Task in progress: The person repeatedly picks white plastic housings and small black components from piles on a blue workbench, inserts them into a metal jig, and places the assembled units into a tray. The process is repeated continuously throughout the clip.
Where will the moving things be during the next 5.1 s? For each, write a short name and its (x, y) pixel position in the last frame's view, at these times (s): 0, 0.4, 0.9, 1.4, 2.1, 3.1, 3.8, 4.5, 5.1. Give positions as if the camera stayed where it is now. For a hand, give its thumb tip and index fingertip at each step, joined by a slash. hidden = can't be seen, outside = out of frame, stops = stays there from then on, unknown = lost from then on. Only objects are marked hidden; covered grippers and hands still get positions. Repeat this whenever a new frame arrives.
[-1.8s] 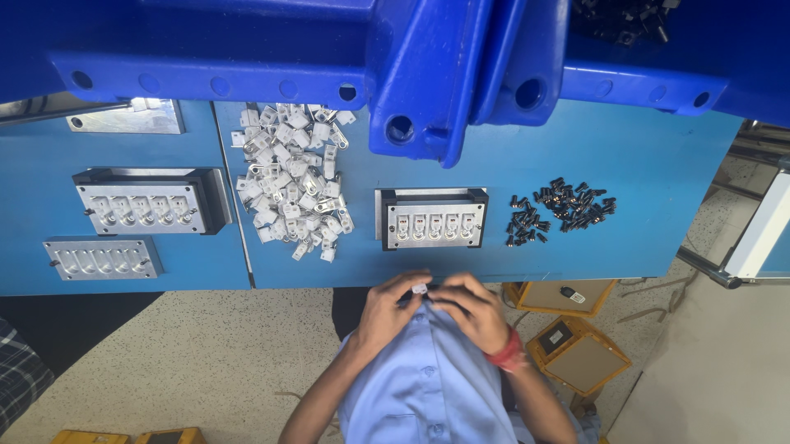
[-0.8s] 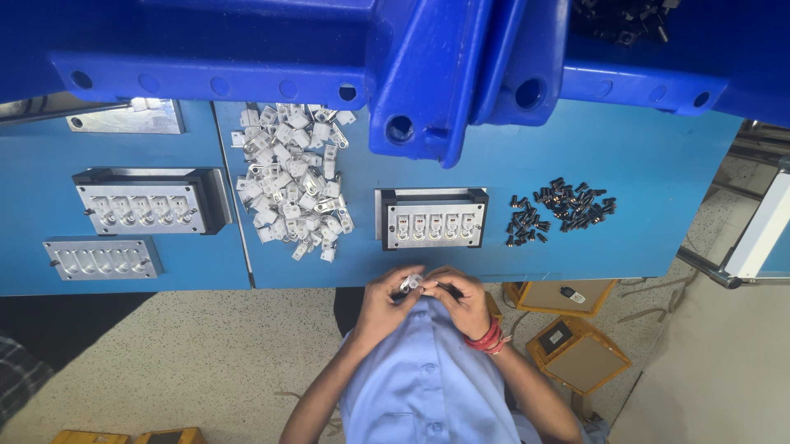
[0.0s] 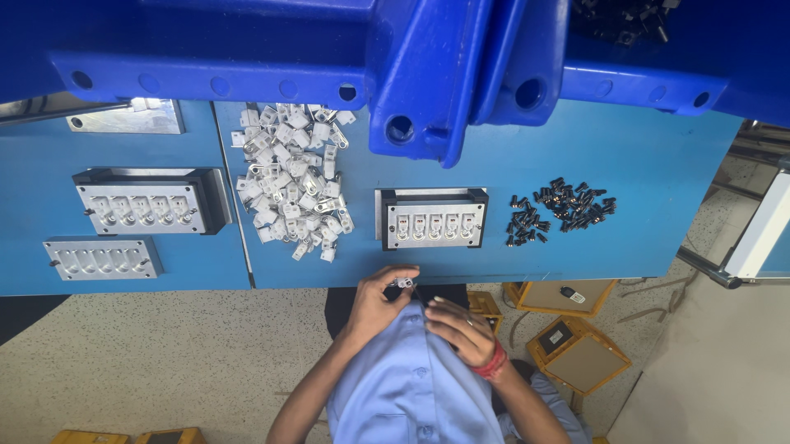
five-slot metal jig plate: (434, 226) (434, 226) (413, 257) (39, 200) (45, 202) stops
five-slot metal jig plate: (102, 259) (102, 259) (102, 259) (102, 259) (196, 290) (438, 227) stops
black tweezers: (423, 303) (452, 304) (513, 304) (452, 313) (452, 318) (487, 236) (522, 217) (458, 292) (443, 291)
white plastic housing: (404, 282) (424, 283) (493, 292) (434, 299) (436, 305) (471, 226) stops
left hand: (411, 288)/(415, 270) (429, 319)/(430, 272) (398, 273)/(392, 261) (41, 220)/(48, 204) (226, 313)/(197, 264) (447, 257)/(447, 192) (368, 201)/(367, 184) (428, 307)/(433, 283) (411, 297)/(419, 279)
right hand: (433, 329)/(430, 320) (437, 308)/(441, 293) (483, 299)/(499, 281) (426, 311)/(440, 289) (427, 311)/(442, 294) (463, 236)/(478, 215) (508, 210)/(519, 198) (431, 312)/(445, 297) (425, 293)/(430, 284)

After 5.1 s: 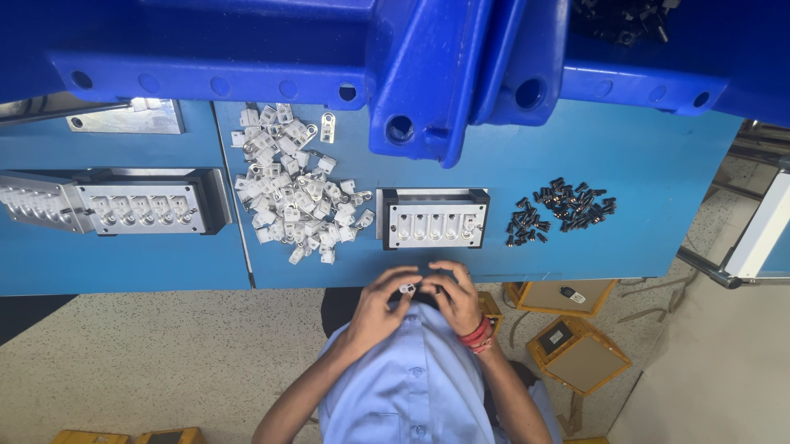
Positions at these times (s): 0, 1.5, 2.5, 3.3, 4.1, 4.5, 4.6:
black tweezers: (442, 291) (445, 283) (526, 201) (441, 285) (445, 289) (442, 230) (442, 231)
white plastic housing: (407, 289) (429, 270) (453, 224) stops
white plastic housing: (327, 255) (327, 255) (394, 287) (403, 286) (430, 277) (437, 222) (437, 224)
white plastic housing: (298, 254) (298, 254) (298, 254) (298, 254) (298, 254) (301, 253) (314, 254)
left hand: (410, 297)/(418, 279) (370, 290)/(357, 269) (405, 294)/(404, 277) (406, 292)/(412, 272) (376, 288)/(360, 265) (307, 258)/(298, 252) (314, 259)/(307, 250)
right hand: (424, 293)/(429, 284) (425, 277)/(434, 259) (521, 203)/(532, 199) (442, 299)/(434, 290) (424, 290)/(431, 267) (433, 236)/(440, 214) (436, 241)/(447, 216)

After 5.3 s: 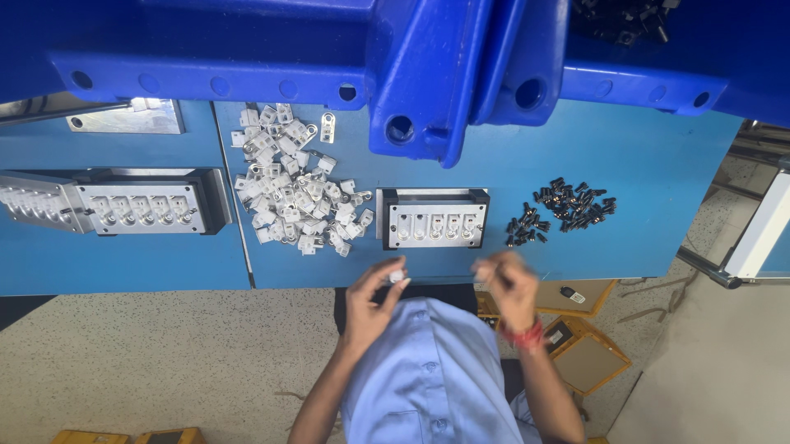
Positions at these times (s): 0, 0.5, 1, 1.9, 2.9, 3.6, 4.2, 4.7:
black tweezers: (502, 276) (437, 289) (425, 311) (486, 261) (434, 306) (404, 315) (484, 315) (476, 312)
white plastic housing: (396, 276) (401, 291) (404, 291) (421, 225) stops
white plastic housing: (341, 247) (341, 247) (341, 247) (359, 269) (398, 300) (386, 295) (405, 224) (405, 225)
left hand: (402, 283)/(401, 262) (401, 299)/(413, 276) (405, 297)/(413, 271) (361, 275)/(354, 268) (404, 304)/(408, 284) (387, 303)/(396, 283) (412, 239)/(399, 215) (401, 243)/(427, 243)
right hand: (479, 271)/(477, 267) (430, 293)/(428, 284) (425, 329)/(422, 315) (472, 252)/(480, 240) (419, 302)/(420, 294) (405, 337)/(401, 324) (472, 318)/(473, 312) (469, 321)/(475, 314)

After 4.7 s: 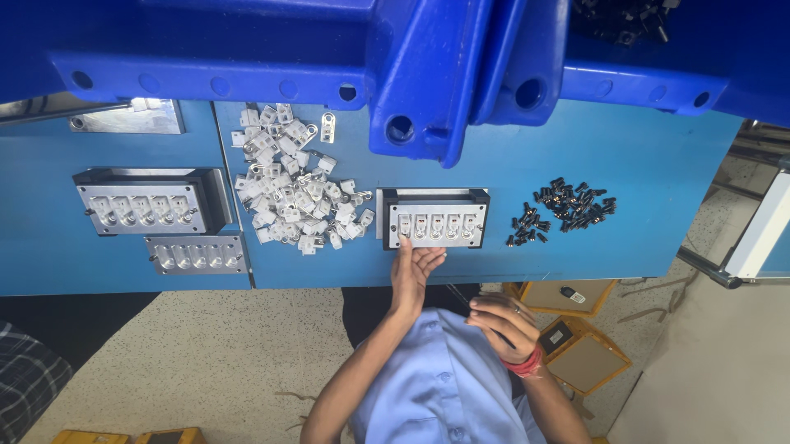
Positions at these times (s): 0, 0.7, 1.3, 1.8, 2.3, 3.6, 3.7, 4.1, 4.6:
five-slot metal jig plate: (436, 226) (169, 270) (58, 206) stops
five-slot metal jig plate: (196, 255) (196, 255) (199, 255) (413, 294) (435, 226) stops
black tweezers: (475, 313) (425, 359) (388, 344) (519, 336) (526, 267) (456, 305) (454, 290) (442, 319) (484, 321)
white plastic housing: hidden hidden hidden hidden hidden (418, 300) (422, 297) (422, 298) (402, 225)
white plastic housing: hidden hidden hidden hidden hidden (358, 231) (358, 231) (358, 231) (367, 247)
left hand: (401, 244)/(427, 244) (155, 283)/(160, 260) (245, 282)/(215, 248) (440, 339)/(430, 267) (482, 267)/(469, 201) (422, 305)/(428, 286) (424, 303)/(432, 282) (421, 305)/(431, 286) (407, 238)/(401, 210)
right hand: (469, 322)/(474, 315) (414, 381)/(421, 371) (375, 356)/(378, 346) (514, 337)/(499, 325) (509, 261)/(522, 248) (440, 295)/(442, 285) (450, 293)/(448, 285) (441, 348)/(438, 334) (472, 317)/(478, 311)

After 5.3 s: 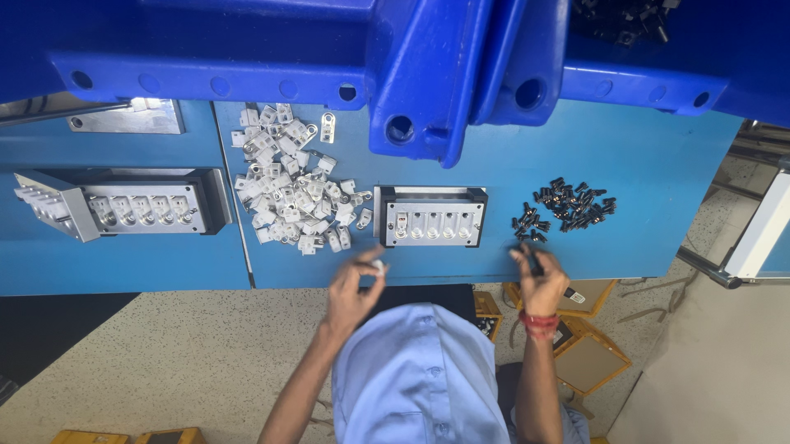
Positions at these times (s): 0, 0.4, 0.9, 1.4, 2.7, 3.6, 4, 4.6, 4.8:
black tweezers: (531, 259) (456, 297) (441, 314) (467, 312) (463, 297) (442, 313) (454, 295) (490, 263) (530, 261)
white plastic housing: (378, 265) (394, 274) (416, 286) (416, 222) stops
white plastic housing: (364, 218) (364, 218) (364, 218) (364, 218) (440, 292) (419, 286) (438, 288) (435, 225) (435, 225)
white plastic housing: (344, 237) (344, 237) (344, 237) (344, 237) (344, 237) (344, 237) (344, 237) (362, 242) (382, 254)
white plastic housing: (333, 241) (333, 241) (333, 241) (333, 241) (333, 241) (333, 241) (333, 241) (345, 242) (355, 243)
left hand: (386, 265)/(377, 264) (421, 305)/(435, 289) (416, 292)/(424, 271) (421, 251)/(415, 228) (423, 308)/(440, 286) (419, 293)/(426, 274) (428, 322)/(421, 274) (360, 262)/(369, 245) (382, 261)/(379, 249)
right hand: (515, 253)/(521, 247) (423, 309)/(432, 299) (441, 330)/(441, 324) (457, 326)/(461, 319) (437, 298)/(448, 288) (434, 322)/(432, 312) (433, 300)/(441, 276) (476, 254)/(485, 244) (513, 245)/(530, 239)

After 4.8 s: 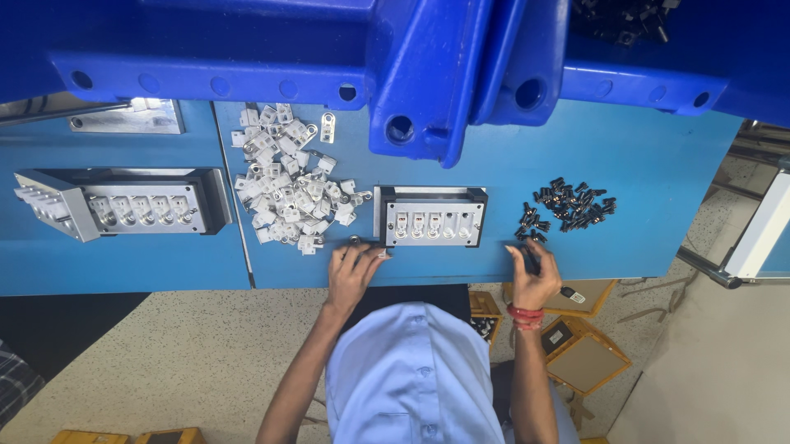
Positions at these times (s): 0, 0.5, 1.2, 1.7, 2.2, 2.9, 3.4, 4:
black tweezers: (530, 260) (458, 311) (428, 309) (471, 273) (539, 267) (465, 302) (461, 335) (454, 297)
white plastic housing: (381, 253) (420, 287) (408, 291) (455, 260) (450, 224) stops
white plastic housing: (354, 242) (355, 246) (355, 246) (355, 246) (358, 248) (442, 296) (422, 288) (438, 293)
left hand: (382, 260)/(378, 248) (424, 296)/(427, 276) (415, 304)/(421, 283) (398, 281)/(391, 255) (355, 261)/(362, 243) (439, 307)/(447, 289) (424, 294)/(432, 274) (435, 341)/(434, 275)
right hand: (513, 244)/(529, 239) (437, 312)/(441, 301) (432, 337)/(430, 328) (447, 272)/(458, 249) (523, 250)/(534, 245) (438, 303)/(452, 296) (453, 336)/(450, 330) (434, 301)/(447, 280)

